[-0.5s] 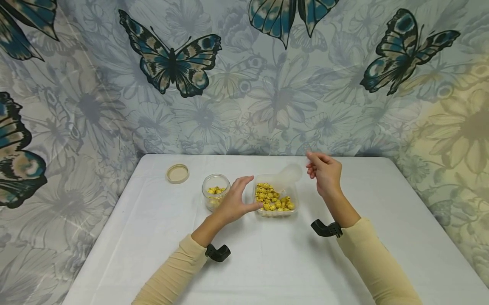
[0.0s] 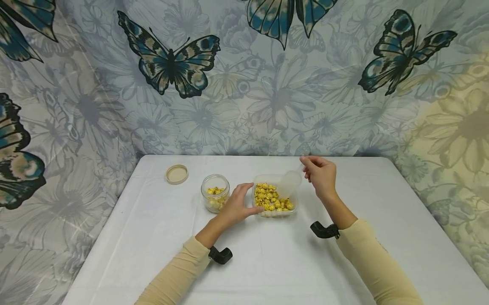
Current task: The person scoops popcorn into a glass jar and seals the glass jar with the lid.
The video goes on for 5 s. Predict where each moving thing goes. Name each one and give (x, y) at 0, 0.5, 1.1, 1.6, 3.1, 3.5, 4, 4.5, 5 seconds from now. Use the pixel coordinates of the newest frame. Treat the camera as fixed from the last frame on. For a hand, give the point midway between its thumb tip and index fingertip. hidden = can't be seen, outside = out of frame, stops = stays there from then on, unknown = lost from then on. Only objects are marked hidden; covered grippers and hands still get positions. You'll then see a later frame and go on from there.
translucent plastic scoop: (290, 182) (289, 183) (289, 189) (285, 195) (280, 195) stops
right hand: (308, 158) (302, 160) (303, 169) (306, 180) (302, 185) (305, 184) (309, 183) stops

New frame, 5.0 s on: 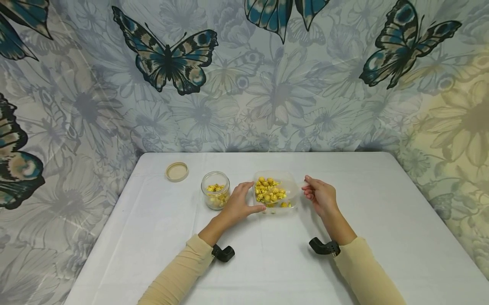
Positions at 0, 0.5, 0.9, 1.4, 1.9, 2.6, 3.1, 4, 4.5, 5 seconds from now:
translucent plastic scoop: (282, 189) (283, 188) (282, 188) (282, 184) (280, 181) (273, 176) (266, 173) (248, 171) (244, 172) (241, 170)
left hand: (267, 195) (267, 195) (267, 195) (265, 193) (264, 190) (256, 181) (246, 179) (227, 179) (219, 185) (220, 186)
right hand: (312, 177) (315, 177) (314, 175) (313, 172) (309, 168) (301, 161) (295, 159) (277, 158) (273, 157) (266, 154)

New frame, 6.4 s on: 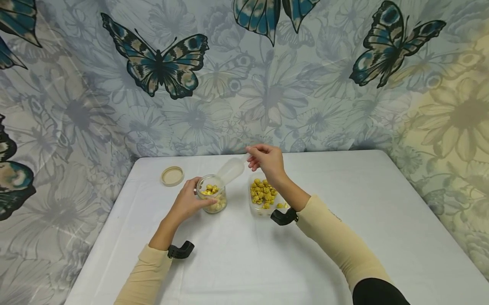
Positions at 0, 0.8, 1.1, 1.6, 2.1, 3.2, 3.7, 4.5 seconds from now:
translucent plastic scoop: (232, 169) (234, 169) (237, 167) (249, 165) (260, 162) (280, 165) (284, 170) (285, 181)
left hand: (216, 189) (215, 189) (215, 186) (219, 181) (226, 179) (254, 185) (260, 192) (263, 195)
right hand: (253, 149) (258, 148) (263, 147) (277, 145) (287, 144) (305, 145) (308, 151) (304, 164)

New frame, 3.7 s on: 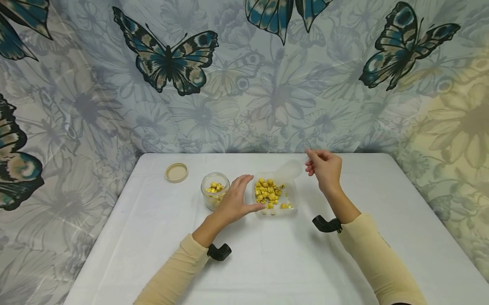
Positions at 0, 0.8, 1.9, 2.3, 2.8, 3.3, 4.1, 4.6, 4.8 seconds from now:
translucent plastic scoop: (290, 170) (291, 181) (279, 195) (279, 193) (279, 193) (281, 191) stops
right hand: (315, 152) (311, 165) (300, 181) (303, 180) (303, 180) (310, 182) stops

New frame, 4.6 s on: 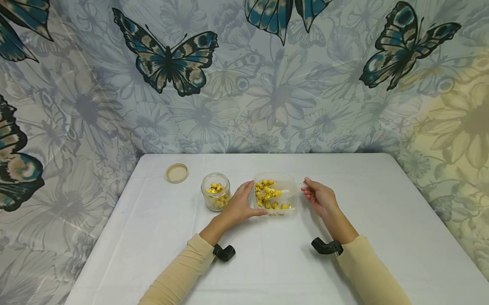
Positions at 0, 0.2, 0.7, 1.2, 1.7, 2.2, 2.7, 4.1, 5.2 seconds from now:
translucent plastic scoop: (282, 190) (282, 189) (283, 188) (282, 188) (282, 186) (282, 183) (279, 179) (256, 172) (246, 174)
left hand: (267, 196) (267, 196) (267, 196) (267, 196) (267, 195) (266, 189) (263, 185) (232, 179) (219, 189)
right hand: (312, 180) (312, 179) (313, 179) (312, 178) (312, 175) (312, 171) (309, 166) (285, 158) (273, 160)

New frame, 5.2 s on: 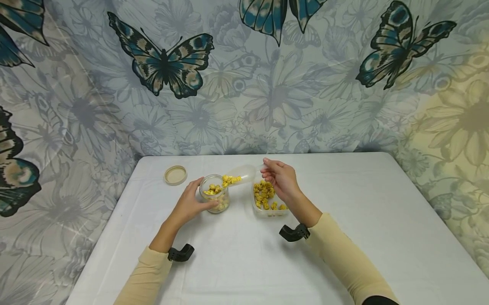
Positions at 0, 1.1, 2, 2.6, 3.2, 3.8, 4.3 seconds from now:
translucent plastic scoop: (244, 175) (232, 170) (236, 170) (243, 171) (263, 171) (275, 182) (278, 189)
right hand: (271, 160) (251, 150) (261, 151) (271, 152) (291, 156) (305, 167) (308, 178)

